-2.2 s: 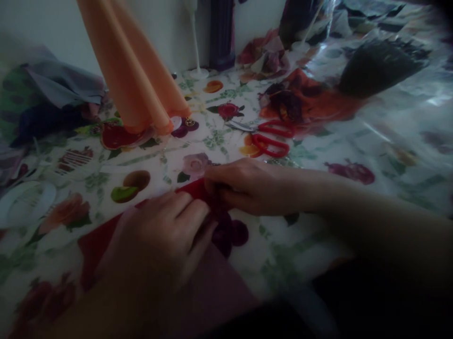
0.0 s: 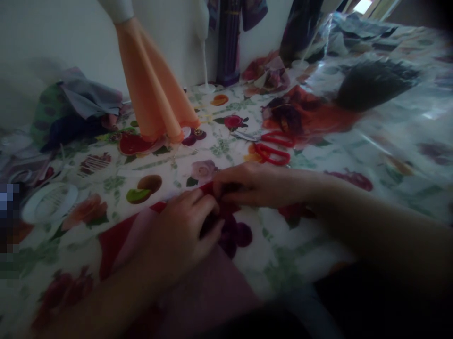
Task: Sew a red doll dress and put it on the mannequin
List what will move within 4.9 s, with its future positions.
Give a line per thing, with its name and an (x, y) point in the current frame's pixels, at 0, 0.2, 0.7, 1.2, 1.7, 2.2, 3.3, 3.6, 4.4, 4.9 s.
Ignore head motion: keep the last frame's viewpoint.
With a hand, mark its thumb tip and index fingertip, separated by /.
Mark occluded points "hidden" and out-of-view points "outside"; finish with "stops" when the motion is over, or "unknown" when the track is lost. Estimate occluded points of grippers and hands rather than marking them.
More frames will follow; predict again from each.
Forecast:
left hand: (216, 218)/(215, 220) (215, 216)/(215, 221) (212, 215)/(213, 221) (213, 216)/(214, 222) (206, 214)/(219, 217) (204, 218)/(212, 221) (215, 235)/(206, 226) (210, 220)/(205, 224) stops
right hand: (230, 199)/(222, 203) (225, 202)/(221, 194) (228, 207)/(233, 184) (226, 185)/(232, 179) (226, 206)/(221, 207) (231, 210)/(226, 212) (230, 214)/(223, 212) (228, 213)/(228, 212) (228, 210)/(227, 211) (234, 205)/(230, 207)

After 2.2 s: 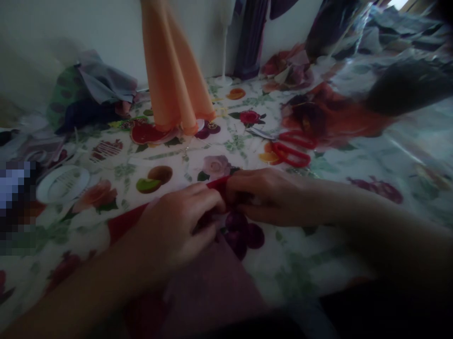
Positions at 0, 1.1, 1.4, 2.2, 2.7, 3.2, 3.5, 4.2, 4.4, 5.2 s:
left hand: (217, 215)/(224, 218) (226, 234)/(216, 223) (221, 217)/(216, 220) (220, 214)/(215, 218) (221, 215)/(216, 220) (220, 213)/(216, 219) (219, 211)/(217, 218) stops

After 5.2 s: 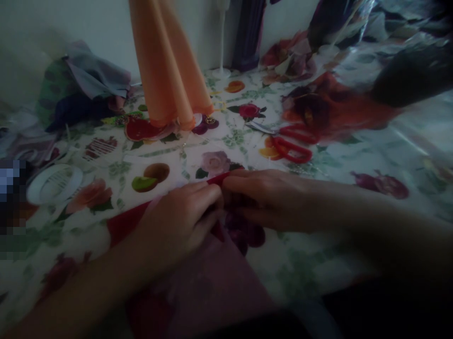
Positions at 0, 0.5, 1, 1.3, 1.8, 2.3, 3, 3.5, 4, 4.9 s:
left hand: (217, 208)/(216, 219) (217, 208)/(215, 217) (217, 210)/(216, 218) (216, 206)/(213, 215) (215, 204)/(211, 212) (218, 208)/(214, 217) (223, 217)/(218, 219) (217, 216)/(213, 224) (224, 219)/(219, 221) (218, 212)/(220, 216)
right hand: (242, 213)/(236, 212) (241, 212)/(237, 214) (240, 212)/(239, 216) (241, 208)/(240, 210) (238, 203)/(238, 206) (238, 205)/(240, 209) (239, 209)/(240, 216) (242, 211)/(246, 216) (241, 210)/(243, 216) (237, 206)/(237, 206)

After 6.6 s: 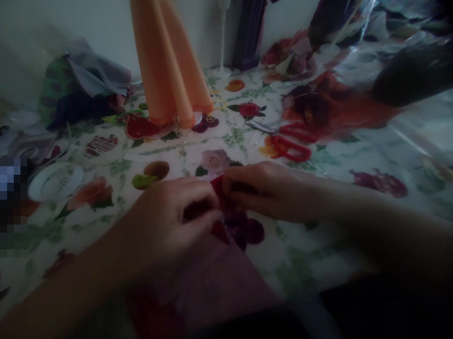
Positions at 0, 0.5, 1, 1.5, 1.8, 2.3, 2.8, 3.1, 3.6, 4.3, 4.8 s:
left hand: (217, 211)/(217, 216) (221, 215)/(214, 218) (218, 215)/(222, 223) (215, 213)/(217, 220) (216, 209)/(218, 216) (215, 208)/(215, 215) (214, 207)/(214, 214) (214, 208)/(213, 215) (214, 205)/(211, 214) (213, 204)/(213, 214) (221, 200)/(214, 206)
right hand: (235, 198)/(233, 202) (237, 198)/(239, 201) (237, 197)/(234, 199) (237, 198)/(234, 202) (238, 199)/(231, 205) (236, 203)/(234, 209) (235, 205)/(239, 207) (233, 205)/(234, 206) (235, 198)/(234, 201) (229, 200)/(232, 198) (230, 190)/(231, 194)

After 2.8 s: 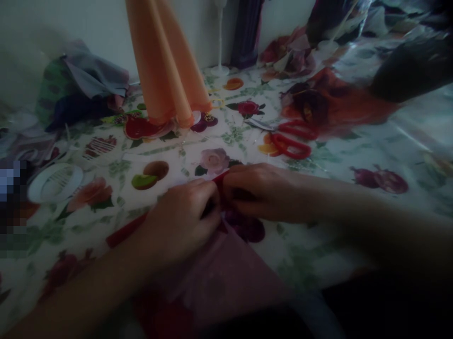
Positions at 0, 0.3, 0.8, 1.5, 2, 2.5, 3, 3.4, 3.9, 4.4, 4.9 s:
red doll dress fabric with pink reverse side: (198, 259) (199, 259) (199, 260) (200, 259) (199, 258) (209, 256) (212, 252) (221, 253) (222, 269) (228, 265) (229, 270)
left hand: (214, 206)/(214, 213) (214, 207)/(213, 214) (214, 204)/(211, 213) (213, 203)/(213, 213) (221, 199)/(214, 205) (213, 186)/(210, 178) (205, 171)/(200, 169) (214, 166)/(206, 156) (233, 198)/(226, 188) (223, 210)/(226, 193) (235, 203)/(228, 196)
right hand: (235, 204)/(239, 206) (233, 204)/(234, 205) (235, 197)/(234, 199) (229, 199)/(232, 197) (229, 189)/(231, 193) (226, 171)/(232, 178) (230, 135)/(226, 136) (230, 165)/(228, 166) (223, 184)/(231, 191) (232, 162)/(236, 168) (232, 214)/(222, 194)

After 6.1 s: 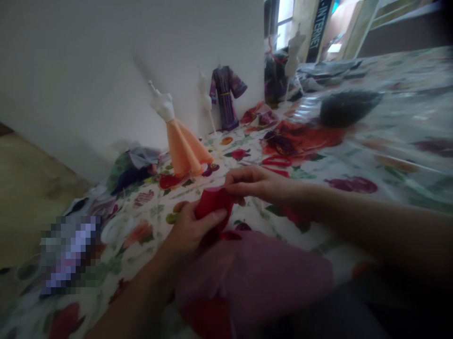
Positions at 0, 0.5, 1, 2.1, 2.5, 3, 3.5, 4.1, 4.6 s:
left hand: (226, 208)/(222, 206) (225, 210)/(222, 210) (226, 214)/(223, 210) (234, 216)/(228, 211) (232, 206)/(230, 202) (229, 210)/(224, 204) (228, 207)/(224, 207) (229, 211)/(225, 204) (226, 209)/(222, 204)
right hand: (225, 188)/(233, 195) (226, 184)/(234, 190) (226, 181)/(235, 188) (226, 178)/(236, 187) (224, 185)/(234, 192) (224, 195)/(233, 200) (223, 190)/(234, 205) (227, 204)/(229, 207) (227, 199)/(232, 201)

